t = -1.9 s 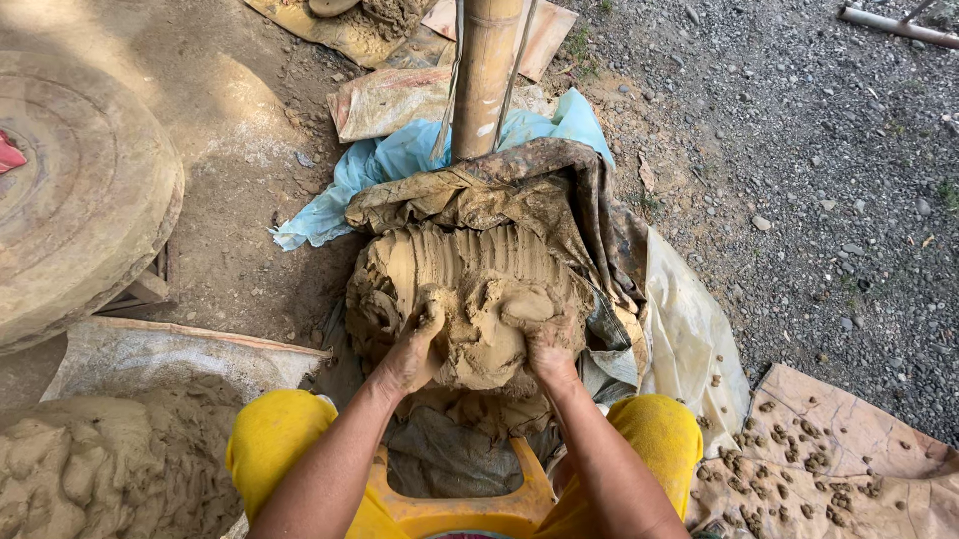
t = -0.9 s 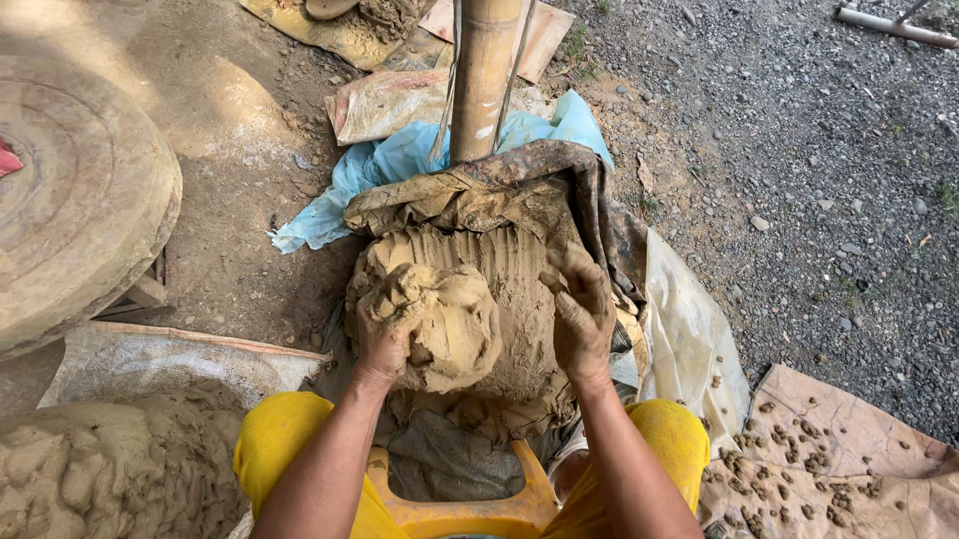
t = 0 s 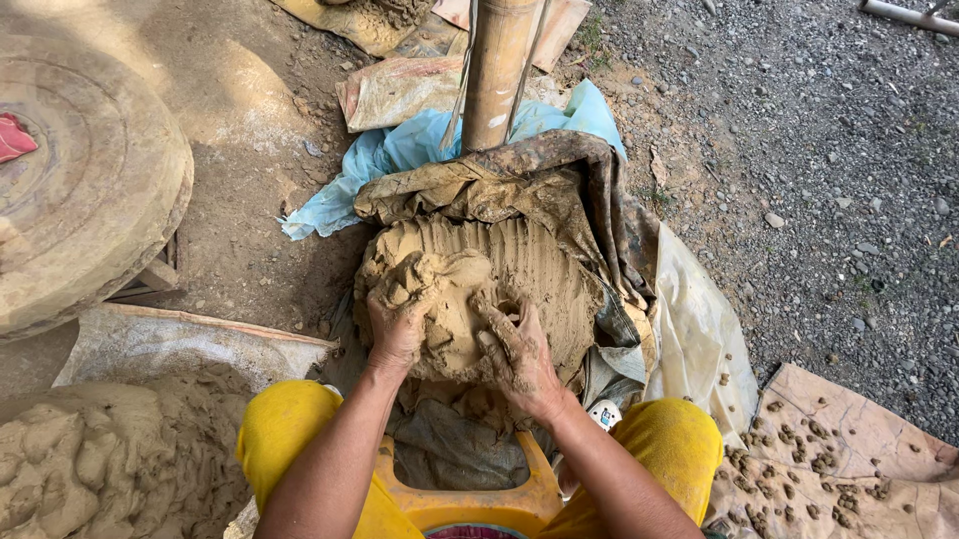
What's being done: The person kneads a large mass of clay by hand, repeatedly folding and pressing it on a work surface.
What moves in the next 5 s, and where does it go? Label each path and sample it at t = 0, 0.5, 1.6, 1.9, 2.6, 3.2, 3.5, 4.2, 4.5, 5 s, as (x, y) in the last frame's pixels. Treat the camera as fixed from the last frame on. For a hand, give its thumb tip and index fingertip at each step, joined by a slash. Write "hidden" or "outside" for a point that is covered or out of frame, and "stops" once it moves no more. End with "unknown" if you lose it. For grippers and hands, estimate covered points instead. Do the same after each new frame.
lump of wet brown clay: (442, 311) (431, 303) (463, 327) (447, 322) (479, 308) (509, 338) (501, 340) (454, 318) (461, 307) (456, 309)
left hand: (429, 288)/(420, 261) (417, 280)/(403, 252) (440, 306)/(443, 278) (435, 302)/(429, 269) (423, 310)/(459, 277) (434, 317)/(465, 291) (469, 326)/(479, 309) (441, 300)/(429, 274) (455, 297)/(433, 268) (462, 294)/(444, 271)
right hand: (485, 342)/(479, 307) (470, 365)/(460, 326) (717, 381)/(712, 364) (501, 371)/(491, 328) (514, 325)/(542, 288) (535, 327)/(533, 299) (544, 340)/(531, 297) (498, 347)/(495, 312) (513, 378)/(514, 330) (457, 343)/(452, 325)

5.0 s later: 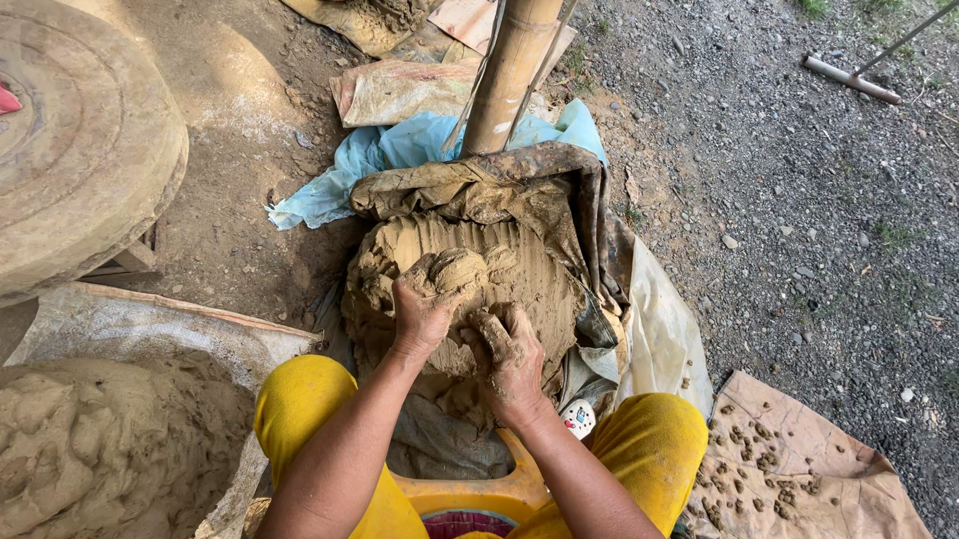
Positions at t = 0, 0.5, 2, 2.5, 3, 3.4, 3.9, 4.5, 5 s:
lump of wet brown clay: (462, 304) (466, 286) (476, 307) (478, 304) (475, 312) (492, 324) (467, 328) (482, 327) (474, 349)
left hand: (463, 291)/(444, 268) (416, 267)/(417, 244) (435, 290)/(441, 260) (434, 280)/(440, 257) (446, 299)/(445, 279) (458, 318)/(447, 253) (467, 315)/(469, 301) (422, 296)/(426, 286) (474, 338)/(471, 313)
right hand: (468, 335)/(467, 316) (728, 361)/(724, 355) (770, 499)/(803, 488) (762, 401)/(832, 379) (554, 331)/(537, 326) (526, 345)/(532, 309) (507, 350)/(525, 278) (536, 325)/(531, 313) (491, 360)/(506, 305)

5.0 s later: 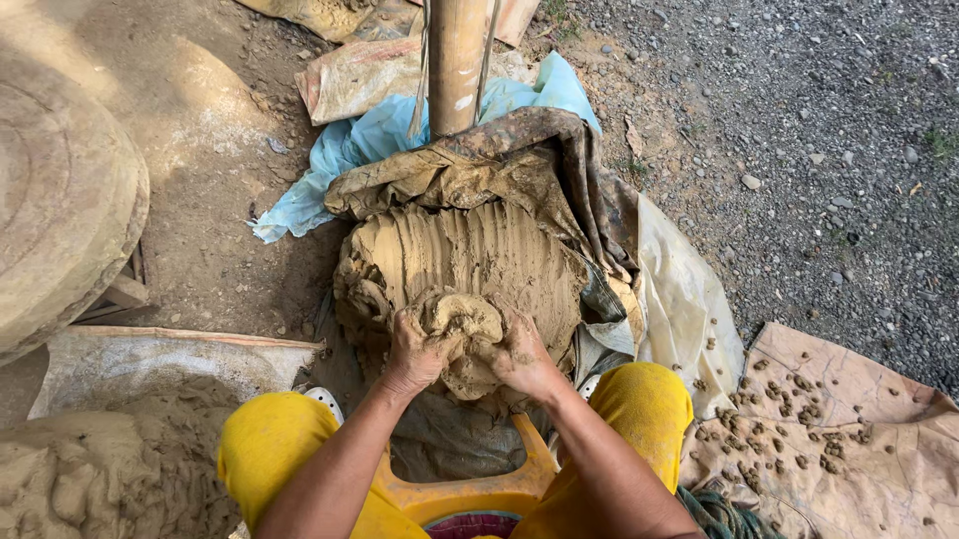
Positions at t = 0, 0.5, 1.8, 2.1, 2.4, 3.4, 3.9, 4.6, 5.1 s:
lump of wet brown clay: (463, 341) (454, 322) (443, 309) (472, 321) (485, 322) (472, 319) (479, 295) (491, 316) (462, 311)
left hand: (463, 330)/(456, 306) (407, 294)/(404, 273) (413, 285)/(410, 262) (429, 305)/(435, 287) (428, 306)/(426, 267) (433, 301)/(443, 282) (501, 329)/(455, 253) (453, 325)/(450, 270) (432, 293)/(421, 273)
right hand: (481, 352)/(494, 293) (498, 347)/(484, 318) (484, 368)/(493, 290) (521, 321)/(503, 297) (520, 314)/(515, 287) (512, 326)/(506, 299) (529, 301)/(529, 283) (524, 319)/(531, 289) (507, 316)/(511, 263)

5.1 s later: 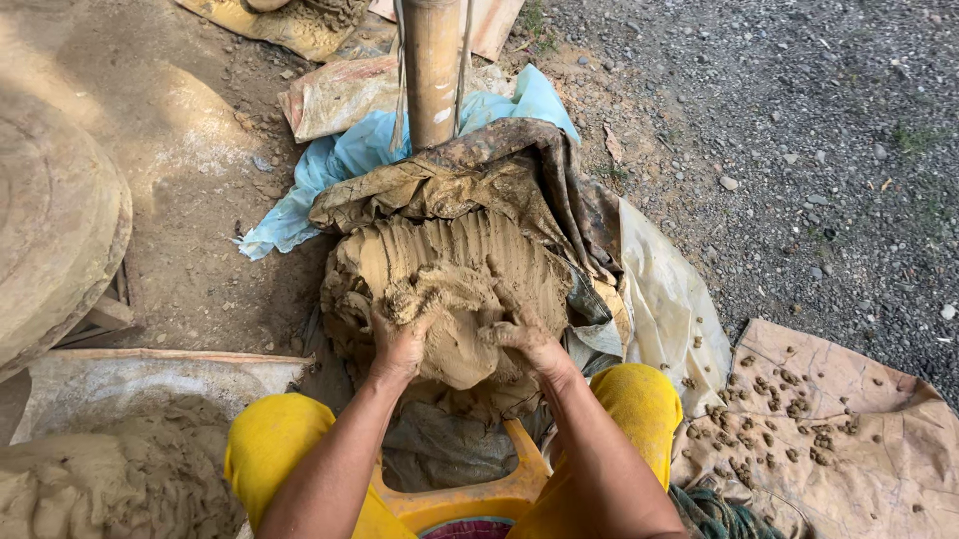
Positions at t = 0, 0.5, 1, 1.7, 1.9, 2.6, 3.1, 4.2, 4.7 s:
lump of wet brown clay: (454, 322) (466, 315) (458, 334) (445, 320) (471, 323) (474, 348) (462, 321) (435, 313) (477, 323)
left hand: (424, 305)/(413, 286) (430, 324)/(430, 299) (454, 347)/(443, 306) (400, 298)/(408, 279) (424, 310)/(437, 292) (451, 336)/(452, 306) (412, 307)/(428, 294) (401, 300)/(408, 283) (418, 324)/(422, 270)
right hand: (497, 325)/(501, 272) (506, 326)/(506, 298) (486, 346)/(513, 296) (479, 354)/(491, 305) (501, 341)/(493, 312) (479, 355)/(494, 301) (490, 365)/(510, 298) (486, 370)/(531, 262) (529, 326)/(528, 301)

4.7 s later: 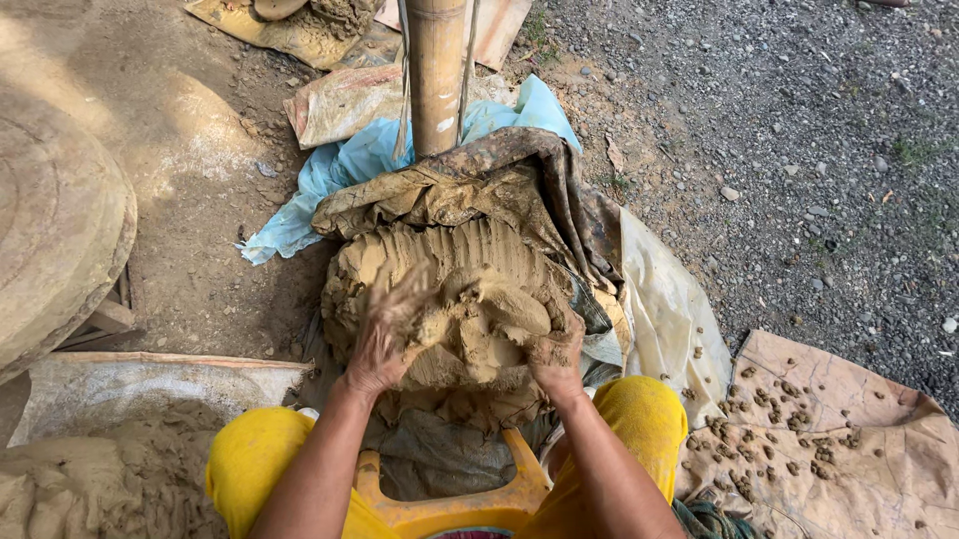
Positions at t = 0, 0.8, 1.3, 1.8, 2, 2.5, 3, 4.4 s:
lump of wet brown clay: (479, 325) (449, 318) (484, 325) (470, 350) (457, 335) (482, 328) (490, 346) (484, 325)
left hand: (421, 324)/(426, 270) (408, 295)/(425, 278) (423, 331)/(432, 290) (463, 360)/(462, 327) (437, 325)/(437, 305) (426, 330)/(433, 288) (428, 330)/(463, 309) (423, 310)/(453, 291)
right hand: (531, 329)/(531, 303) (486, 374)/(507, 291) (528, 323)/(530, 298) (494, 365)/(506, 308) (508, 342)/(526, 260) (527, 328)/(532, 300) (509, 343)/(521, 292) (513, 331)/(521, 306)

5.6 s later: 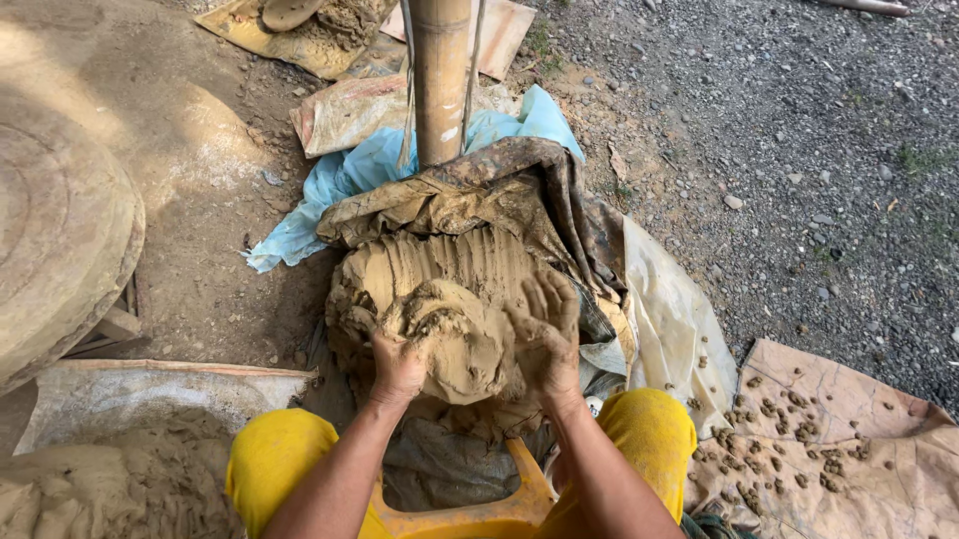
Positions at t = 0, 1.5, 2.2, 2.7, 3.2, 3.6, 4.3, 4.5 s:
lump of wet brown clay: (454, 338) (480, 373) (475, 344) (485, 350) (447, 333) (468, 345) (498, 327) (498, 329)
left hand: (431, 328)/(430, 308) (474, 379)/(465, 299) (445, 338)/(448, 327) (452, 365)/(447, 286) (426, 301)/(426, 301) (434, 310)/(460, 301) (496, 365)/(439, 277) (492, 346)/(459, 275)
right hand: (516, 336)/(531, 278) (498, 374)/(489, 331) (504, 354)/(509, 305) (525, 344)/(519, 319) (514, 374)/(559, 264) (522, 349)/(508, 322) (540, 321)/(539, 307) (516, 349)/(516, 325)

